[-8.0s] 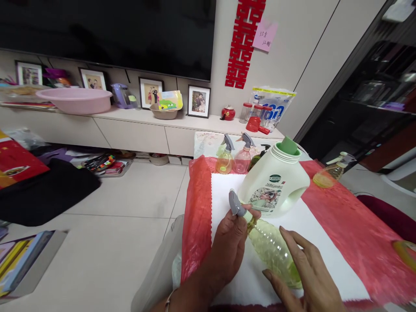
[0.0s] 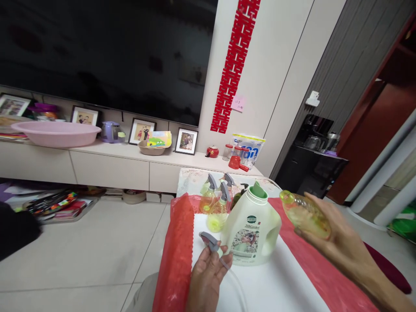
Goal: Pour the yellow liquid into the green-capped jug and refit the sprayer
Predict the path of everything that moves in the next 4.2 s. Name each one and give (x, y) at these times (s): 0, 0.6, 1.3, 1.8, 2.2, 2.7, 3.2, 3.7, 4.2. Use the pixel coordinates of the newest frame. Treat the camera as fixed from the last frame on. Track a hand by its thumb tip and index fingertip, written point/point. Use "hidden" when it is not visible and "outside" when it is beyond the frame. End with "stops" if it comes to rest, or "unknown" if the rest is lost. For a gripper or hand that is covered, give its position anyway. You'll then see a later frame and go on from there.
yellow ribbed spray bottle: (306, 215) (284, 190) (279, 183) (277, 176) (277, 173) (278, 177) (305, 266) outside (266, 311)
grey sprayer head with tube: (211, 243) (214, 247) (214, 247) (214, 248) (214, 248) (213, 247) (191, 239) (194, 237) (209, 239)
left hand: (219, 250)/(218, 244) (221, 255)/(222, 251) (221, 257)/(222, 251) (219, 256)/(221, 251) (219, 256)/(221, 251) (218, 256)/(218, 250) (198, 241)/(199, 237) (200, 240)/(201, 236) (220, 248)/(219, 241)
right hand: (299, 223)/(305, 195) (291, 195)/(282, 174) (298, 180)/(272, 170) (297, 174)/(268, 167) (290, 170)/(265, 167) (292, 175)/(266, 168) (303, 276)/(297, 233) outside/(279, 281) outside/(267, 281)

